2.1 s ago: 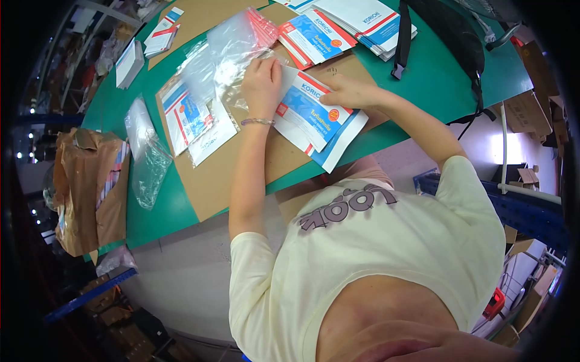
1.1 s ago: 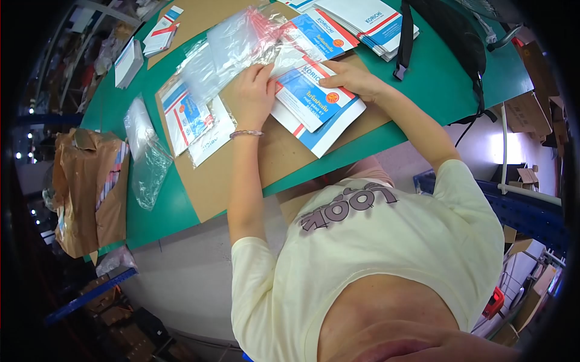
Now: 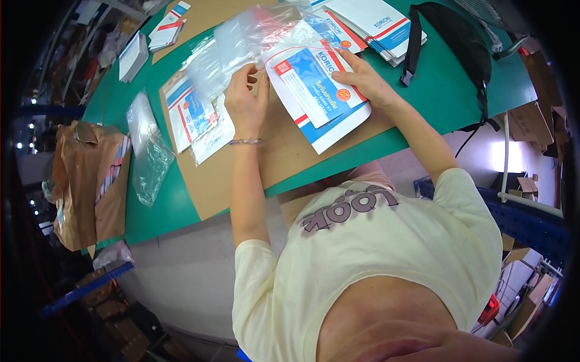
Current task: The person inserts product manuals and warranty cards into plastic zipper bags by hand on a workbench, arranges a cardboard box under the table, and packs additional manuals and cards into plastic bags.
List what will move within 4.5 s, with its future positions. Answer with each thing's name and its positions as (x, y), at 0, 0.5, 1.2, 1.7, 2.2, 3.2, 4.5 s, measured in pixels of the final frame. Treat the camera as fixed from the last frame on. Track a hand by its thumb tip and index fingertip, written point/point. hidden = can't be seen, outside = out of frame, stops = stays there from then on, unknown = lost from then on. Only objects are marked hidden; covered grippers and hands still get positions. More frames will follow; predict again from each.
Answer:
manual and warranty card set: (319, 94) (317, 92) (312, 87) (295, 76) (296, 66) (316, 63) (304, 57)
clear zipper bag with red strip: (285, 38) (276, 42) (284, 54) (263, 54) (263, 56) (258, 40) (283, 39)
left hand: (266, 76)/(255, 67) (247, 72)/(255, 76) (275, 70)/(283, 65) (249, 72)/(255, 63) (270, 72)/(285, 66) (301, 50)/(301, 42) (287, 54)/(281, 50)
right hand: (333, 74)/(331, 53) (335, 70)/(332, 53) (331, 75)/(333, 52) (334, 66)/(327, 62) (348, 47)/(339, 49) (338, 62)/(334, 67) (338, 63)/(329, 68)

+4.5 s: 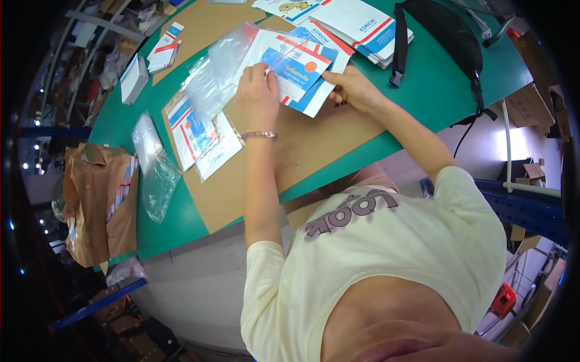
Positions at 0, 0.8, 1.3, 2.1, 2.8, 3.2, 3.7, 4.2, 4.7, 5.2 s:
manual and warranty card set: (292, 71) (284, 58) (275, 71) (302, 97) (296, 103) (295, 99) (297, 107) (300, 119) (304, 144) (353, 135)
clear zipper bag with red strip: (270, 56) (268, 57) (269, 70) (303, 87) (294, 93) (292, 90) (294, 98) (300, 112) (304, 139) (355, 130)
empty crinkled clear plastic wrapper: (159, 185) (159, 185) (159, 185) (159, 185) (159, 185) (159, 185) (159, 185) (153, 261) (162, 143) (243, 119)
left hand: (275, 70)/(269, 67) (300, 72)/(298, 69) (324, 82)/(325, 78) (280, 59)/(269, 44) (224, 46)/(230, 45) (232, 48)/(237, 46) (243, 54)/(246, 50) (146, 216)/(131, 229) (197, 125)/(196, 117) (285, 101)/(283, 95)
right hand: (325, 73)/(318, 78) (321, 71)/(315, 58) (316, 83)/(312, 84) (324, 53)/(313, 43) (304, 37)/(305, 33) (308, 29)/(309, 28) (310, 24)/(312, 28) (299, 54)/(298, 53) (309, 85)/(305, 82) (377, 74)/(370, 71)

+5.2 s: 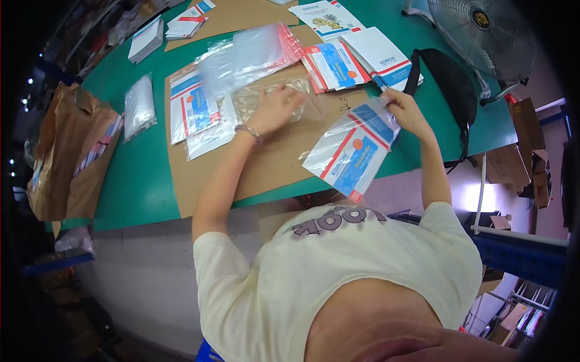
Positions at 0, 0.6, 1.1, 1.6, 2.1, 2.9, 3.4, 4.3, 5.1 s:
manual and warranty card set: (352, 152) (350, 138) (324, 132) (326, 150) (317, 148) (321, 134) (322, 143) (346, 141) (348, 139)
clear zipper bag with red strip: (354, 148) (349, 133) (324, 128) (325, 141) (317, 139) (319, 126) (320, 134) (341, 134) (343, 131)
empty crinkled clear plastic wrapper: (272, 101) (279, 93) (253, 101) stops
left hand: (300, 104)/(298, 98) (306, 109)/(302, 86) (294, 86)/(291, 73) (298, 83)/(300, 82) (291, 81)/(290, 81) (284, 72)/(277, 62) (334, 79)/(329, 77) (330, 82)/(327, 81) (318, 91)/(312, 92)
right hand: (388, 103)/(382, 99) (325, 86)/(322, 74) (313, 91)/(310, 78) (309, 84)/(308, 82) (314, 83)/(319, 82) (341, 70)/(336, 72) (340, 77)/(336, 78) (345, 76)/(340, 80) (349, 70)/(345, 71)

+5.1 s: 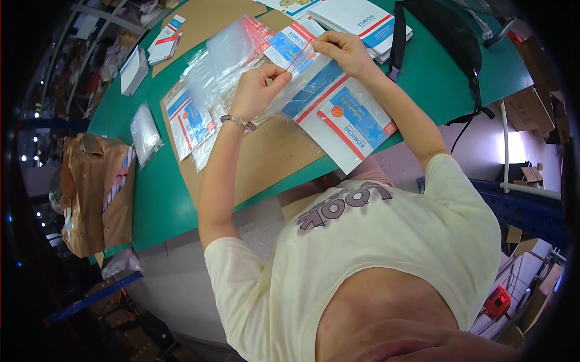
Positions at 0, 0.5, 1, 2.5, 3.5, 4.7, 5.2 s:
manual and warranty card set: (341, 116) (344, 86) (294, 90) (161, 149) stops
clear zipper bag with red strip: (333, 109) (341, 77) (289, 87) (160, 147) stops
black waist bag: (449, 34) (449, 34) (449, 34) (449, 34) (443, 24) (341, 127) (307, 269)
left hand: (289, 78)/(286, 79) (236, 104)/(235, 106) (223, 102)/(225, 97) (224, 182)/(222, 176) (227, 182)/(227, 177) (237, 261)/(223, 253) (289, 288)/(285, 287)
right hand: (315, 46)/(313, 47) (361, 18)/(356, 21) (327, 25)/(313, 16) (411, 86)/(414, 75) (445, 33)/(460, 24) (384, 155)/(376, 129) (290, 294)/(285, 290)

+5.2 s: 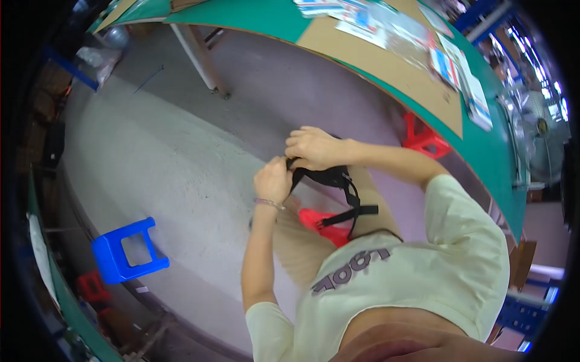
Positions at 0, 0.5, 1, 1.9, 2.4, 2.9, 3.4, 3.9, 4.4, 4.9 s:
black waist bag: (322, 172) (259, 125) (242, 110) (265, 113) (276, 115) (285, 115) (292, 116) (287, 118) (276, 122) (279, 122)
open cardboard box: hidden (372, 69) (372, 69) (372, 69) (372, 69) (372, 69) (371, 62) (356, 64) (352, 71) (352, 64)
left hand: (291, 168)/(285, 164) (265, 146)/(263, 142) (254, 129)/(250, 126) unknown
right hand: (296, 168)/(297, 159) (268, 97)/(271, 97) (323, 82)/(326, 82) unknown

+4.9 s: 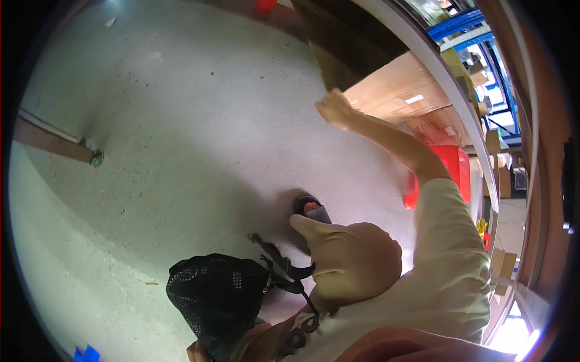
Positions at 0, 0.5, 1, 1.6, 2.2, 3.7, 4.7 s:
black waist bag: (217, 299) (207, 299) (217, 295) (193, 331) outside hidden (539, 251)
open cardboard box: (376, 68) (372, 65) (363, 60) (338, 63) (209, 83) hidden hidden
left hand: (213, 346)/(203, 340) (209, 349)/(199, 341) (214, 345)/(205, 334) outside/(186, 359) outside unknown
right hand: (319, 117)/(319, 116) (405, 79)/(439, 80) (357, 89)/(360, 69) (311, 90)/(312, 89) (124, 180)/(129, 174) unknown

